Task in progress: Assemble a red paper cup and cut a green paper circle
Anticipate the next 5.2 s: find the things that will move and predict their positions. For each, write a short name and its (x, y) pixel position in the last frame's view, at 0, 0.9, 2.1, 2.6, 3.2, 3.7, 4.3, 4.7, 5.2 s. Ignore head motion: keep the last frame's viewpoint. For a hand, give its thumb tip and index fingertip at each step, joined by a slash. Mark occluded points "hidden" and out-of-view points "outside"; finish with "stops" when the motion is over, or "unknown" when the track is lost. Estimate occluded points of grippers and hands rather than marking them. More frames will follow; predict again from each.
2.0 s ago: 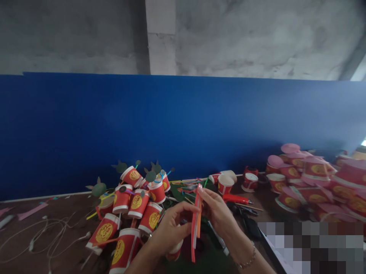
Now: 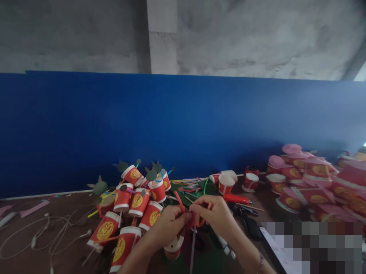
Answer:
red paper cup: (174, 247) (173, 240) (178, 241) (178, 240) (173, 240) (174, 242) (172, 239) stops
bundle of red, orange and white straws: (193, 218) (194, 203) (191, 223) (187, 229) (183, 233) (184, 231) (178, 226) (177, 228) hidden
left hand: (194, 211)/(188, 226) (174, 239)/(176, 198) (179, 250)/(166, 222) (177, 250)/(167, 223) (180, 247)/(164, 218) (180, 249)/(165, 223) (180, 246)/(170, 219) (183, 255)/(173, 222) (186, 251)/(179, 223)
right hand: (189, 207)/(193, 213) (194, 194)/(193, 200) (187, 223)/(183, 223) (182, 231)/(179, 231) (179, 236)/(177, 237) (179, 234)/(176, 235) (174, 228)/(170, 230) (179, 233)/(175, 234) (181, 234)/(179, 245)

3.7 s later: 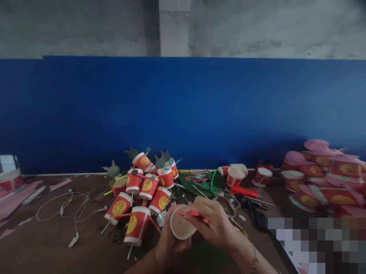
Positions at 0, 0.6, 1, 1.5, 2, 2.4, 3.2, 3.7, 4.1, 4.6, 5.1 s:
red paper cup: (182, 224) (181, 220) (180, 221) (181, 221) (186, 225) (185, 227) (183, 229) (184, 228) (184, 228) (184, 225) (186, 216)
bundle of red, orange and white straws: (192, 215) (186, 210) (185, 212) hidden hidden hidden hidden hidden hidden (192, 223) (190, 214)
left hand: (187, 231)/(174, 206) (187, 228)/(178, 204) (190, 236)/(181, 206) (193, 233)/(186, 208) (194, 241)/(189, 210) (196, 242)/(191, 212) (198, 248)/(191, 218) (195, 244)/(190, 220) (195, 245)/(191, 215) (195, 245)/(189, 211) (187, 232)/(178, 203)
right hand: (188, 217)/(184, 218) (182, 212)/(178, 213) (186, 217)/(183, 217) (188, 218)/(187, 227) (194, 226)/(191, 233) (190, 224)/(192, 235) (186, 221)/(180, 227) (187, 219)/(181, 225) (189, 221)/(183, 222) (191, 222)/(186, 227) (187, 212)/(184, 216)

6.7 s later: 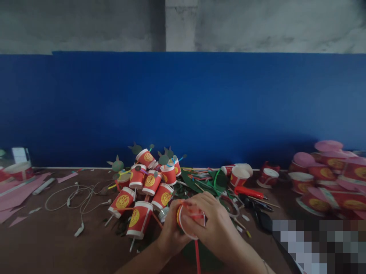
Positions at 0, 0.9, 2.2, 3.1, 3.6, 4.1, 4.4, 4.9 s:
red paper cup: (189, 220) (186, 216) (188, 214) (195, 223) (181, 218) (188, 216) (190, 220) (184, 212)
bundle of red, orange and white straws: (194, 216) (198, 215) (203, 232) (199, 233) (182, 208) (190, 206) (192, 208) (186, 203)
left hand: (196, 233)/(186, 203) (193, 229)/(186, 205) (192, 228)/(189, 203) (196, 247)/(191, 212) (188, 227)/(188, 219) (192, 231)/(188, 211) (196, 232)/(192, 208) (190, 223)/(185, 207)
right hand: (189, 212)/(184, 206) (198, 209)/(197, 214) (199, 207)/(193, 210) (202, 209)/(196, 212) (200, 207)/(196, 210) (204, 204)/(199, 197) (194, 207)/(195, 214) (202, 208)/(195, 203)

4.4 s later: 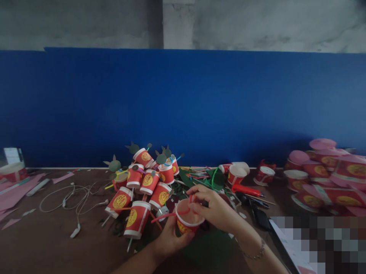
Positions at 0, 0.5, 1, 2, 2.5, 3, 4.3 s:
red paper cup: (188, 218) (182, 210) (184, 213) (183, 204) (183, 200) (184, 211) (187, 218)
bundle of red, orange and white straws: (189, 207) (184, 202) (194, 203) (172, 216) (192, 199) (187, 200) (191, 204)
left hand: (194, 230)/(190, 206) (188, 222)/(183, 206) (184, 220)/(183, 205) unknown
right hand: (191, 206)/(193, 213) (199, 207)/(193, 202) (211, 208)/(197, 207) (180, 216)/(177, 214) (170, 229)/(165, 224) (194, 199)/(188, 191) (191, 203)/(189, 203)

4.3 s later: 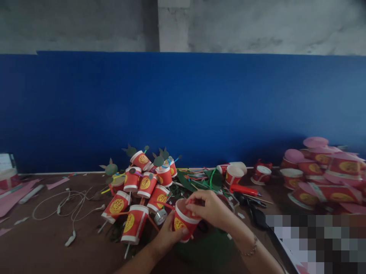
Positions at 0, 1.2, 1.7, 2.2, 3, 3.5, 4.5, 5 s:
red paper cup: (185, 221) (187, 221) (187, 219) (173, 207) (175, 210) (175, 208) (177, 211) (184, 215)
bundle of red, orange and white straws: (189, 206) (188, 211) (191, 211) (173, 195) (177, 200) (177, 196) (179, 192) (184, 191)
left hand: (188, 230)/(188, 211) (188, 232)/(188, 208) (189, 231)/(189, 208) (178, 216)/(175, 202) (180, 218)/(177, 204) (177, 213)/(176, 207) (177, 212)/(181, 212) (176, 208)/(178, 200)
right hand: (189, 205)/(187, 205) (187, 213)/(187, 214) (191, 202)/(190, 202) (197, 188)/(200, 201) (187, 196)/(188, 203) (192, 196)/(188, 199) (193, 200)/(184, 187) (190, 192)/(189, 201)

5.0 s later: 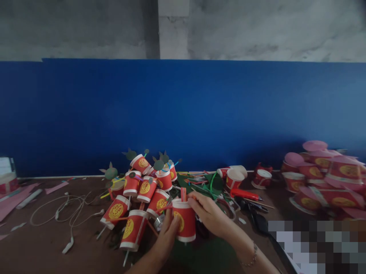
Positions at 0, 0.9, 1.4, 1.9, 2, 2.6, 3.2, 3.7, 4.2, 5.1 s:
red paper cup: (184, 221) (201, 216) (201, 219) (201, 218) (202, 217) (196, 222) (187, 207) (187, 206) (188, 209) (185, 205)
bundle of red, orange and white straws: (184, 196) (200, 191) (199, 198) (199, 199) (199, 199) (194, 203) (191, 184) (195, 193) (190, 196) (190, 190)
left hand: (176, 213)/(178, 205) (183, 205)/(183, 208) (186, 208)/(185, 213) (189, 216)/(187, 217) (190, 216)/(186, 217) (184, 220)/(183, 207) (195, 213)/(179, 186) (194, 216)/(172, 186) (194, 220)/(181, 186) (192, 214)/(174, 183)
right hand: (190, 197)/(189, 206) (210, 189)/(203, 193) (209, 192)/(201, 194) (207, 193)/(200, 198) (206, 193)/(200, 197) (200, 196)/(193, 201) (198, 186)/(195, 195) (196, 188)/(196, 193) (194, 195)/(191, 197) (197, 190)/(193, 187)

